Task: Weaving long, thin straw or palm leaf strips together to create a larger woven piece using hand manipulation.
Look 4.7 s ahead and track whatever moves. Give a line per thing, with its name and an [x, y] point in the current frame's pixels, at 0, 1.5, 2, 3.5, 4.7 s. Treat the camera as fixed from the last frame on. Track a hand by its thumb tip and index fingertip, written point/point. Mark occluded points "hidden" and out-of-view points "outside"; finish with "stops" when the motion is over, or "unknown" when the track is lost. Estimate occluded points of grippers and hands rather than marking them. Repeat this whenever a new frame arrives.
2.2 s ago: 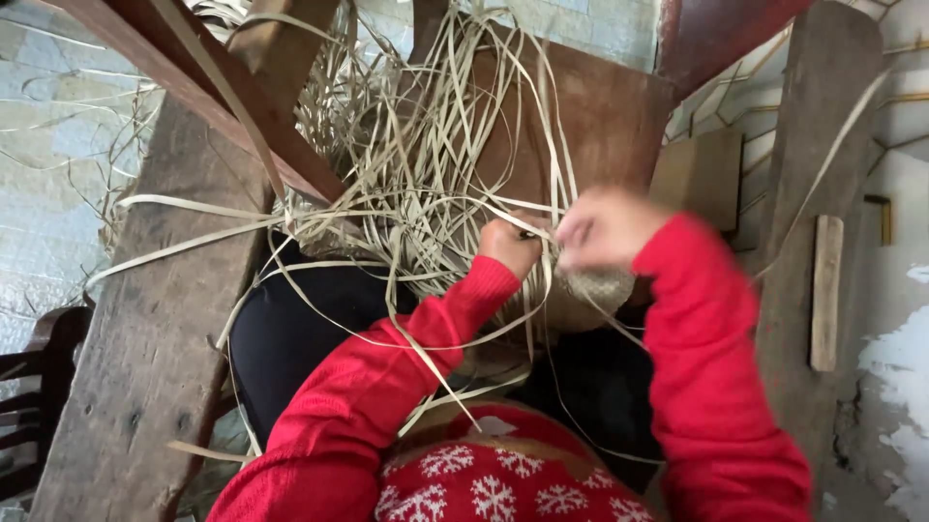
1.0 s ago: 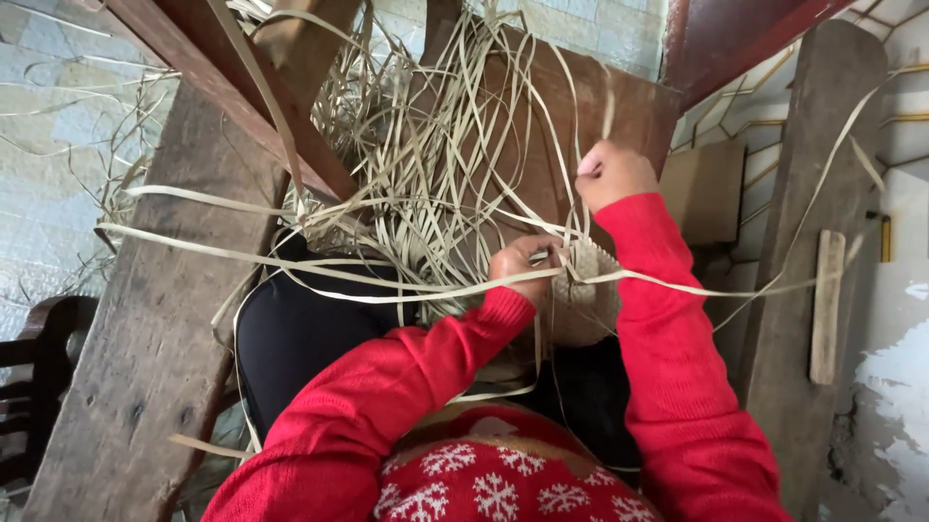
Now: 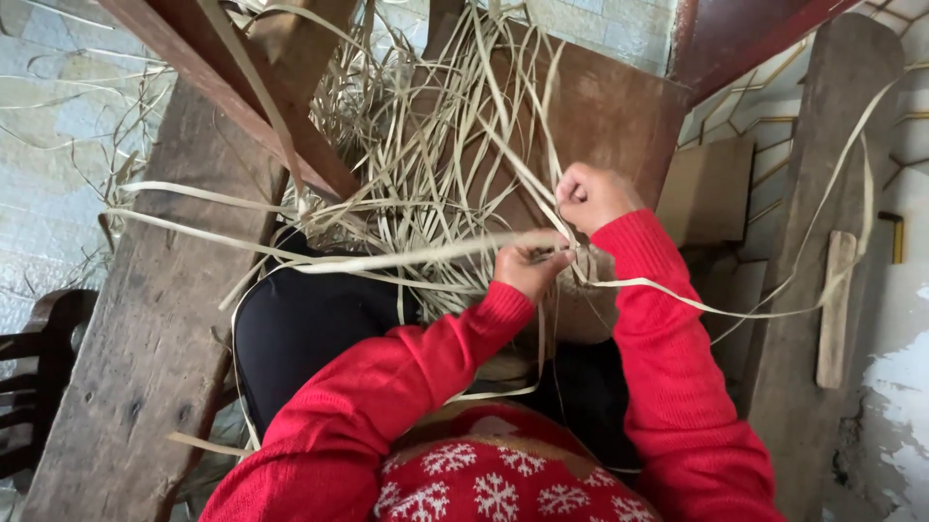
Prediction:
woven straw piece with loose strips: [578, 270] [583, 292] [572, 279] [576, 274] [580, 277]
left hand: [577, 255]/[570, 241] [566, 276]/[567, 265] [560, 261]/[551, 258] [566, 254]/[569, 241] [585, 265]/[582, 246]
right hand: [558, 211]/[562, 199] [575, 262]/[590, 256] [569, 269]/[584, 229] [570, 225]/[573, 225] [585, 227]/[590, 226]

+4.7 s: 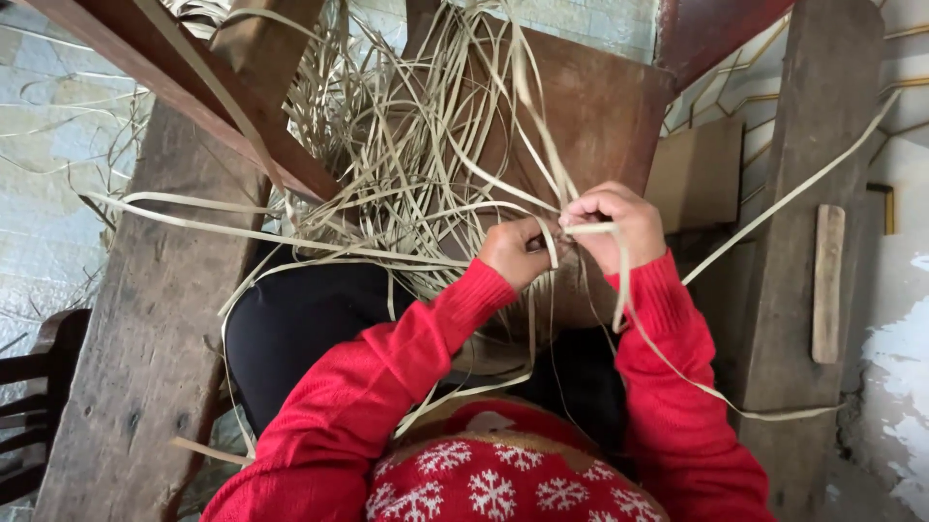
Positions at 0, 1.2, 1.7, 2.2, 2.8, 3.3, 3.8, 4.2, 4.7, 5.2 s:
woven straw piece with loose strips: [566, 267] [547, 268] [565, 277] [564, 275] [562, 276] [558, 270] [545, 273] [563, 277] [559, 272] [567, 274]
left hand: [571, 254]/[567, 236] [552, 234]/[550, 224] [552, 232]/[550, 226] [551, 231]/[543, 231] [558, 242]/[552, 241] [555, 240]/[549, 236] [496, 22]/[511, 63] [494, 198]/[494, 197] [545, 238]/[540, 235] [546, 248]/[546, 234]
right hand: [566, 216]/[571, 215] [547, 273]/[537, 246] [730, 258]/[718, 259] [676, 223]/[681, 223] [592, 233]/[578, 211] [539, 208]/[544, 211] [551, 215]/[552, 201] [585, 204]/[568, 217] [572, 233]/[569, 225] [584, 241]/[578, 227]

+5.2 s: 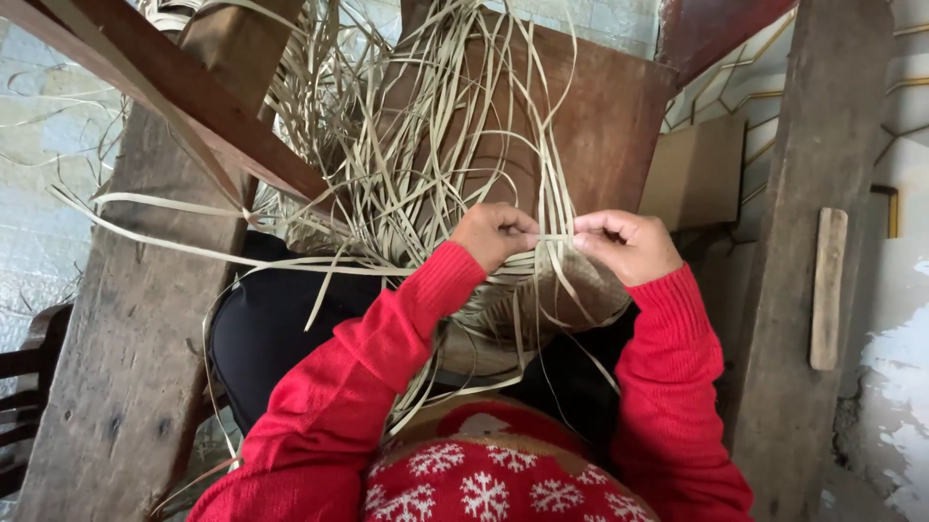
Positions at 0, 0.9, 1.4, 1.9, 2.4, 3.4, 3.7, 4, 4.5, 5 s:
woven straw piece with loose strips: [560, 276] [542, 281] [547, 288] [544, 290] [550, 293] [550, 294] [550, 297] [537, 297] [547, 295] [561, 284]
left hand: [538, 248]/[539, 235] [546, 254]/[546, 241] [533, 261]/[531, 258] [547, 255]/[551, 259] [544, 261]/[548, 257] [551, 268]/[551, 263] [551, 268]/[550, 259] [543, 274]/[548, 272] [553, 285]/[557, 278] [547, 277]/[552, 269]
right hand: [577, 242]/[572, 228] [529, 272]/[534, 232] [552, 228]/[529, 230] [543, 251]/[535, 243] [549, 258]/[535, 245] [556, 264]/[560, 261] [544, 254]/[551, 257] [538, 288]/[542, 284] [569, 288]/[569, 283] [582, 313]/[596, 212]

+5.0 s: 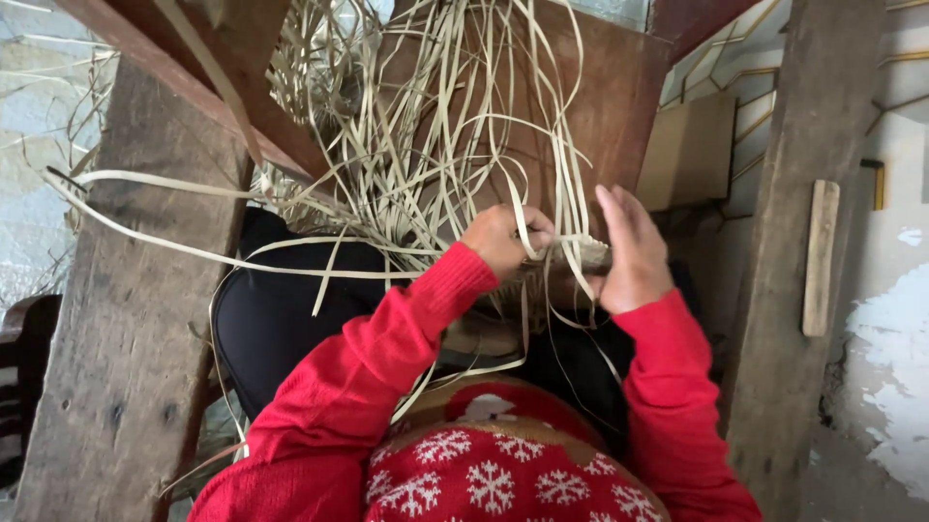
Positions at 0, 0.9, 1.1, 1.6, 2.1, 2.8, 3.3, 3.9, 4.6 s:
woven straw piece with loose strips: [566, 261] [552, 264] [552, 265] [549, 257] [553, 255] [547, 245] [549, 245] [549, 251] [556, 251]
left hand: [552, 254]/[556, 245] [557, 245]/[558, 236] [557, 248]/[560, 237] [558, 243]/[552, 227] [543, 235]/[551, 223] [549, 231]/[544, 212] [554, 202]/[556, 190] [554, 214]/[553, 211] [569, 214]/[567, 201]
right hand: [586, 289]/[602, 187] [564, 254]/[557, 251] [570, 241]/[560, 239] [551, 209]/[551, 209] [557, 200]/[566, 200] [536, 178]/[553, 177] [559, 183]/[571, 184] [576, 231]/[556, 222] [566, 186]/[575, 182]

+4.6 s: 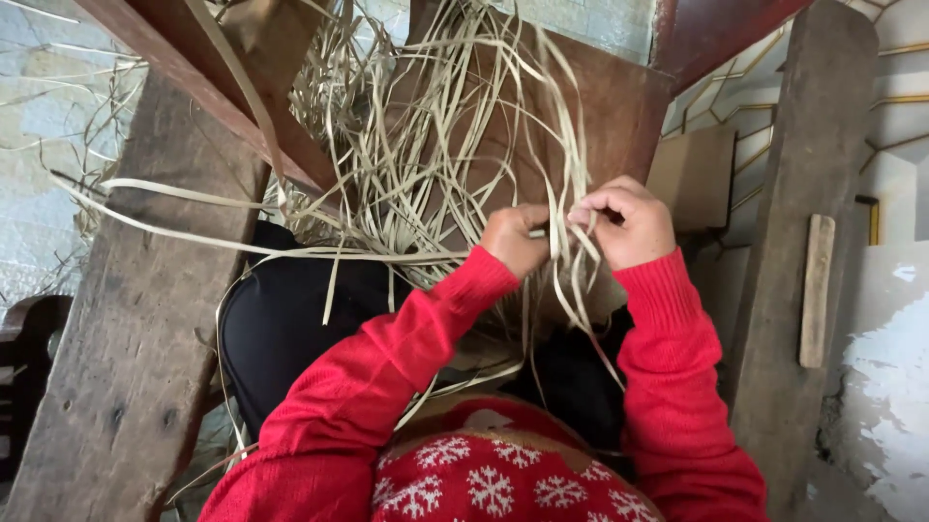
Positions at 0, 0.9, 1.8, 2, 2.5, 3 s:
left hand: [574, 238]/[573, 225] [565, 248]/[568, 231] [557, 235]/[566, 230] [562, 216]/[569, 206] [546, 3]/[555, 11] [457, 59]/[480, 44]
right hand: [572, 210]/[582, 207] [592, 246]/[577, 227] [580, 261]/[573, 256] [560, 266]/[565, 228] [530, 301]/[532, 289] [645, 264]/[623, 280]

